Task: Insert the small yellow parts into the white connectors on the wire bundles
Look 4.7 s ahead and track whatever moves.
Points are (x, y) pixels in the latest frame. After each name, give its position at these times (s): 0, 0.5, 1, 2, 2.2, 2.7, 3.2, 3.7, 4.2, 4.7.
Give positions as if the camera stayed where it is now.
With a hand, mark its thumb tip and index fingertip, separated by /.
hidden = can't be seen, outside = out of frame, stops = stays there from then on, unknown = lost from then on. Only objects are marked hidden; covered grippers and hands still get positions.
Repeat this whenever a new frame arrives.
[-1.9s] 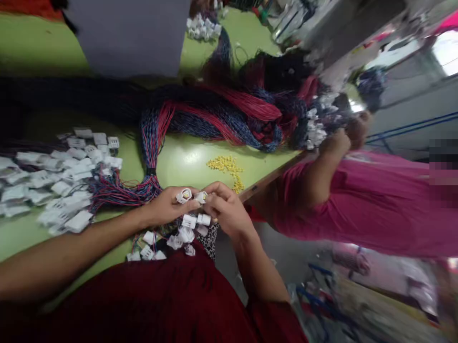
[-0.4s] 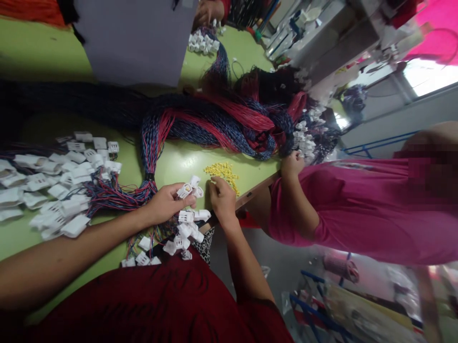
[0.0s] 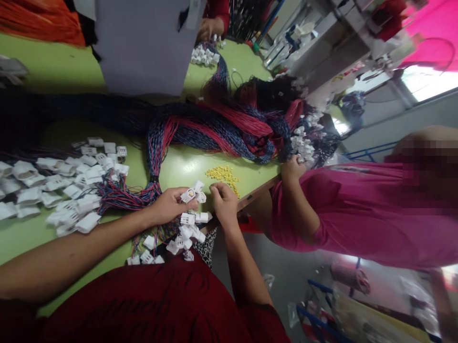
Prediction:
small yellow insert: hidden hidden hidden hidden hidden hidden (209, 194) (200, 202) (200, 203) hidden
right hand: (212, 186)/(210, 189) (207, 198)/(204, 201) (209, 205)/(202, 200) (203, 206)/(200, 199) (219, 185)/(216, 181) (215, 185)/(212, 180) (209, 193)/(207, 196) (204, 202)/(204, 206) (205, 205)/(200, 206) (202, 209)/(199, 213)

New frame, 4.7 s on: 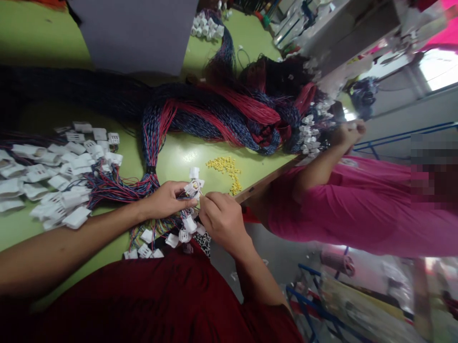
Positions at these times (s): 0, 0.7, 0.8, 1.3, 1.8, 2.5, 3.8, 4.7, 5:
bunch of white wired connectors: (193, 186) (191, 183) (190, 181) (191, 188) (185, 181) (182, 177) stops
small yellow insert: hidden hidden hidden hidden hidden hidden (212, 184) (204, 190) hidden
left hand: (196, 201)/(196, 199) (197, 202)/(198, 198) (197, 200)/(197, 195) (199, 213)/(197, 204) (198, 200)/(191, 201) (196, 188)/(192, 201) stops
right hand: (203, 204)/(199, 208) (202, 204)/(193, 199) (209, 203)/(203, 190) (202, 209)/(197, 199) (223, 175)/(221, 169) (220, 180)/(216, 180) (215, 185)/(213, 187) (210, 192)/(205, 190) (206, 199)/(198, 189)

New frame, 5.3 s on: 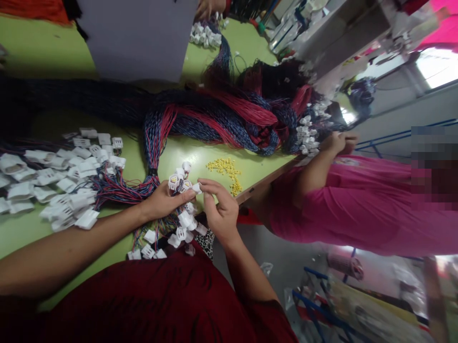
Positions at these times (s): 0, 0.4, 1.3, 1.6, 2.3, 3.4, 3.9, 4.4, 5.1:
left hand: (196, 191)/(192, 194) (196, 191)/(190, 194) (197, 193)/(191, 193) (197, 199)/(193, 197) (198, 200)/(196, 196) (195, 190)/(191, 193) (200, 202)/(196, 200) (199, 198)/(192, 197) (198, 197)/(186, 200)
right hand: (206, 193)/(200, 187) (197, 204)/(197, 194) (211, 180)/(210, 183) (212, 190)/(213, 192) (204, 190)/(207, 190) (193, 218)/(196, 210) (219, 197)/(213, 199) (227, 174)/(224, 176) (208, 193)/(209, 197)

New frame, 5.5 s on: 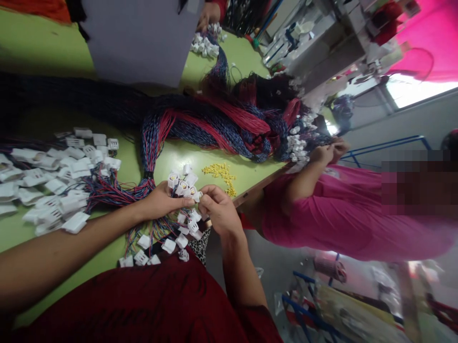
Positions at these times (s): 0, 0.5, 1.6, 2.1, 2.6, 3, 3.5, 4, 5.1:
left hand: (194, 201)/(182, 204) (194, 200)/(183, 203) (194, 200)/(189, 194) (194, 200)/(190, 191) (194, 201)/(188, 194) (193, 198)/(192, 189) (192, 198)/(189, 190) (191, 195)/(188, 191) (193, 209)/(192, 201)
right hand: (202, 194)/(203, 193) (200, 196)/(201, 194) (223, 183)/(218, 181) (211, 184)/(207, 186) (204, 191)/(204, 195) (205, 194)/(203, 195) (199, 189)/(199, 189) (197, 191)/(199, 190) (200, 213)/(198, 208)

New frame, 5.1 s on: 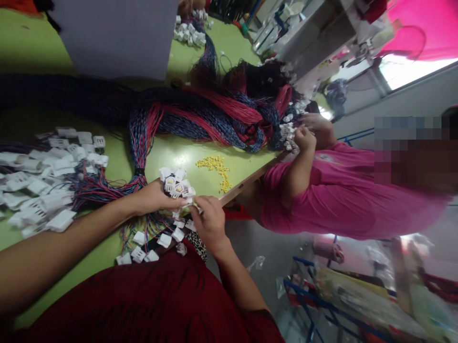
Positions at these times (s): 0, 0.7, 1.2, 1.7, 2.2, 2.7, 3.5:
bunch of white wired connectors: (177, 184) (172, 181) (171, 180) (172, 178) stops
left hand: (187, 203)/(186, 195) (186, 195)/(187, 189) (184, 195)/(187, 188) (186, 195)/(183, 185) stops
right hand: (195, 206)/(193, 201) (208, 196)/(207, 196) (194, 192)/(192, 194) (196, 195)/(191, 195) (195, 190)/(188, 188) (194, 190)/(185, 188) (191, 196)/(186, 194)

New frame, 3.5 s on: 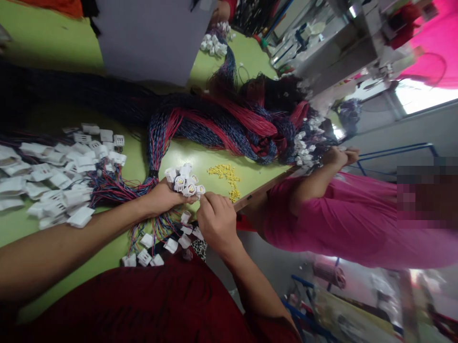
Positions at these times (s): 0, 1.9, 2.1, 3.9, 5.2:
bunch of white wired connectors: (185, 182) (198, 148) (190, 153) (200, 170) (185, 169)
left hand: (197, 200)/(196, 190) (72, 225)/(106, 200) (175, 198)/(181, 154) (211, 196)/(196, 205) (205, 195)/(199, 193)
right hand: (202, 204)/(197, 201) (180, 162)/(171, 163) (178, 165)/(164, 152) (224, 187)/(231, 167) (213, 182)/(209, 175)

